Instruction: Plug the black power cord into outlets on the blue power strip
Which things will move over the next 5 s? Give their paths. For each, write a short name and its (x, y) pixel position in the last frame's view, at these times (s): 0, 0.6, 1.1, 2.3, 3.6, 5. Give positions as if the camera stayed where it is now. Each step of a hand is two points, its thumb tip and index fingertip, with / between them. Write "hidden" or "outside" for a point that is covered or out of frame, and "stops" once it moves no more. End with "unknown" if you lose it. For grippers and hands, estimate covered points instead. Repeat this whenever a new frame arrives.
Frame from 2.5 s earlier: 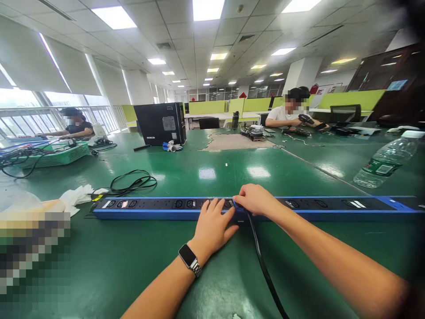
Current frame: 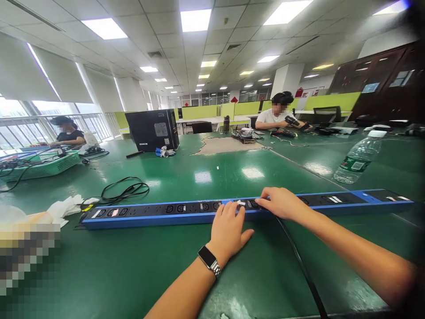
black power cord: (299, 257) (305, 255) (316, 251) (307, 249) stops
left hand: (254, 229)/(245, 207) (251, 231)/(244, 207) (250, 231)/(244, 207) (249, 231)/(244, 207) (270, 225)/(262, 208) (278, 226)/(267, 205)
right hand: (258, 198)/(262, 202) (262, 198)/(268, 202) (264, 198)/(270, 203) (257, 196)/(264, 202) (263, 194)/(270, 199) (264, 192)/(271, 200)

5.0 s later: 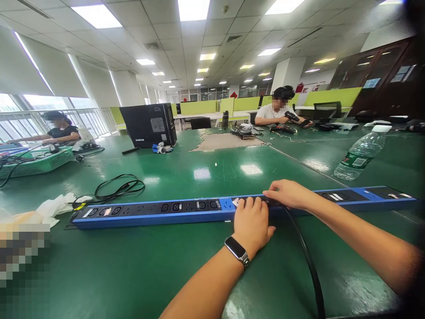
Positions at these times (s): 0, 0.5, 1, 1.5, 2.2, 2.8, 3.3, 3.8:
black power cord: (306, 252) (300, 252) (288, 258) (314, 256) (309, 254) (307, 245) (251, 258) (245, 261)
left hand: (276, 226)/(264, 204) (270, 223)/(263, 208) (273, 226)/(265, 207) (275, 224)/(263, 203) (268, 215)/(262, 215) (272, 201)/(271, 196) (235, 200)/(233, 189) (237, 203)/(237, 197)
right hand: (262, 191)/(268, 199) (261, 190)/(267, 197) (263, 191)/(267, 196) (261, 193)/(266, 197) (257, 197)/(261, 199) (274, 193)/(270, 196) (277, 196)/(269, 194) (276, 196)/(269, 194)

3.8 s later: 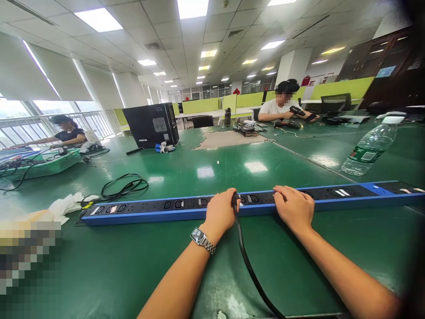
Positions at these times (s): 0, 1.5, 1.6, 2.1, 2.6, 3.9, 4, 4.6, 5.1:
black power cord: (245, 256) (252, 256) (250, 256) (239, 255) (234, 258) (237, 259) (237, 258) (250, 257) (240, 257)
left hand: (238, 200)/(238, 194) (246, 203)/(245, 195) (242, 201)/(242, 193) (239, 204)/(239, 196) (241, 209)/(243, 199) (241, 205)/(242, 196) (236, 200)/(238, 192) (238, 205)/(236, 197) (237, 205)/(238, 197)
right hand: (277, 192)/(270, 190) (259, 195)/(262, 191) (258, 195)/(262, 191) (254, 196)/(262, 191) stops

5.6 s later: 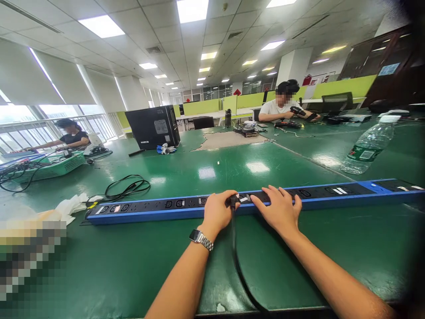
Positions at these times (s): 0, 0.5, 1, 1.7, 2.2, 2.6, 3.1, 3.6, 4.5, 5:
black power cord: (235, 255) (239, 254) (260, 253) (250, 254) (248, 251) (243, 254) (230, 255) (233, 255) (222, 250) (231, 249)
left hand: (240, 204)/(240, 195) (235, 200)/(236, 191) (244, 200)/(241, 192) (244, 200)/(242, 192) (237, 199)/(234, 191) (233, 202)/(232, 194) (229, 201)/(229, 192) (233, 201)/(231, 194) (222, 192)/(219, 187) (234, 198)/(233, 190)

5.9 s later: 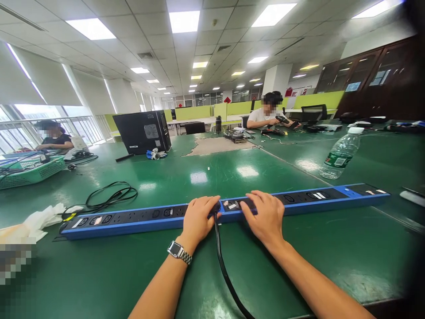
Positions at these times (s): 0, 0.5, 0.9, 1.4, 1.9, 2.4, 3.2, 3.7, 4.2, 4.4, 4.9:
black power cord: (220, 259) (223, 256) (223, 257) (224, 253) (225, 255) (224, 254) (225, 252) (224, 251) stops
small white label: (219, 225) (219, 225) (219, 225) (219, 225) (219, 225) hidden hidden hidden hidden hidden (223, 195)
right hand: (243, 204)/(244, 199) (226, 228)/(222, 228) (224, 230)/(222, 232) (237, 210)/(244, 224) (232, 215)/(233, 224) (226, 225)/(222, 225) (236, 189)/(232, 192) (230, 197)/(230, 195) (230, 200)/(232, 202) (228, 198)/(229, 200) (224, 195)/(230, 199)

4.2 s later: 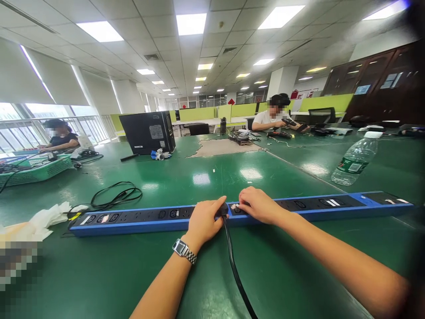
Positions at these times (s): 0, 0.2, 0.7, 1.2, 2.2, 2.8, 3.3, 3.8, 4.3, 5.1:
black power cord: (232, 261) (232, 259) (231, 257) (231, 258) (231, 266) (231, 266) (229, 266) (229, 266) (195, 265) (174, 273)
left hand: (224, 216)/(226, 198) (225, 217)/(226, 199) (225, 216)/(225, 198) (219, 213)/(224, 199) (222, 216)/(223, 199) (221, 218)/(222, 200) (219, 222)/(212, 199) (222, 226)/(213, 199) (193, 200)/(188, 192) (187, 208)/(185, 199)
right hand: (238, 205)/(241, 208) (236, 203)/(237, 205) (232, 200)/(238, 203) (257, 172)/(255, 173) (246, 214)/(247, 203) (269, 205)/(276, 200) (241, 224)/(239, 211) (247, 216)/(251, 204) (251, 211)/(250, 205) (251, 212)/(251, 205)

